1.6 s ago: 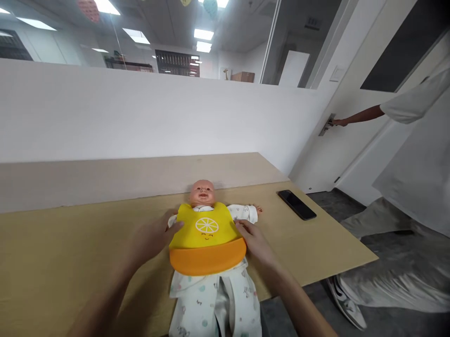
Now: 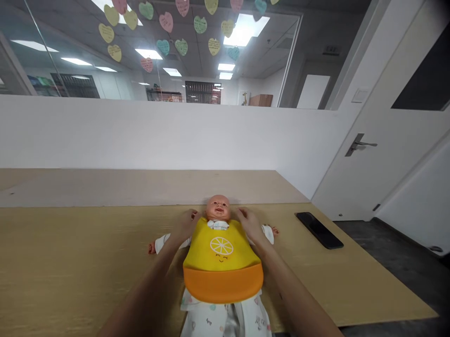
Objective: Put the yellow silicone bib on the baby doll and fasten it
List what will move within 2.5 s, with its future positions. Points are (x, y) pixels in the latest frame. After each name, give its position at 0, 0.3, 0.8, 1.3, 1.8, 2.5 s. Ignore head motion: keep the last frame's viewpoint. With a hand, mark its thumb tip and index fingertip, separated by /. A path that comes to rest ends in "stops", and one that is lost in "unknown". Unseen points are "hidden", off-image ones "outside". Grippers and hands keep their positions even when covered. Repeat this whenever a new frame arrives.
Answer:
baby doll in white patterned onesie: (219, 223) (219, 224) (221, 229) outside hidden hidden
yellow silicone bib with orange pocket: (222, 261) (222, 265) (223, 279) outside outside outside
right hand: (237, 210)/(234, 214) (231, 208)/(225, 215) (235, 210)/(228, 211) outside/(253, 295) unknown

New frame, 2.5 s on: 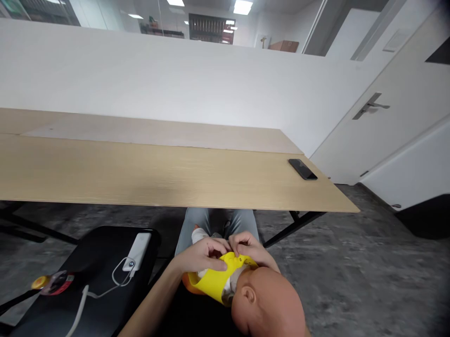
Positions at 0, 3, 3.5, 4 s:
baby doll in white patterned onesie: (246, 292) (241, 285) (239, 285) (237, 281)
left hand: (229, 270)/(229, 266) (230, 258)/(238, 255) (224, 258)/(234, 255) (214, 261)/(228, 246)
right hand: (236, 249)/(238, 257) (233, 239)/(237, 243) (237, 231)/(241, 237) unknown

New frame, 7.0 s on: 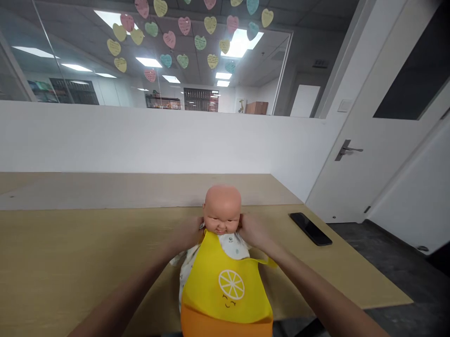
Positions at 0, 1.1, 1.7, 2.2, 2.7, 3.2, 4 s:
baby doll in white patterned onesie: (226, 239) (217, 212) stops
yellow silicone bib with orange pocket: (227, 296) (222, 250) (222, 249) (224, 245) (225, 249) (222, 247) (218, 231)

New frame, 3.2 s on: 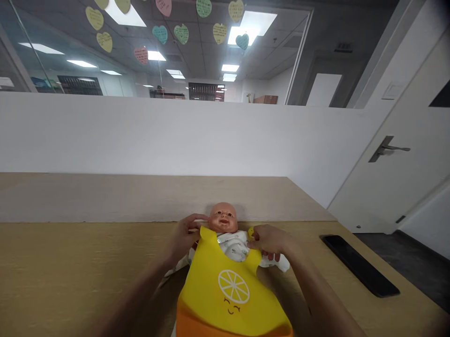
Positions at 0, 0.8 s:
yellow silicone bib with orange pocket: (231, 298) (225, 265)
left hand: (204, 234)/(209, 222) (196, 225)/(199, 221)
right hand: (249, 247)/(254, 245) (249, 217)/(247, 213)

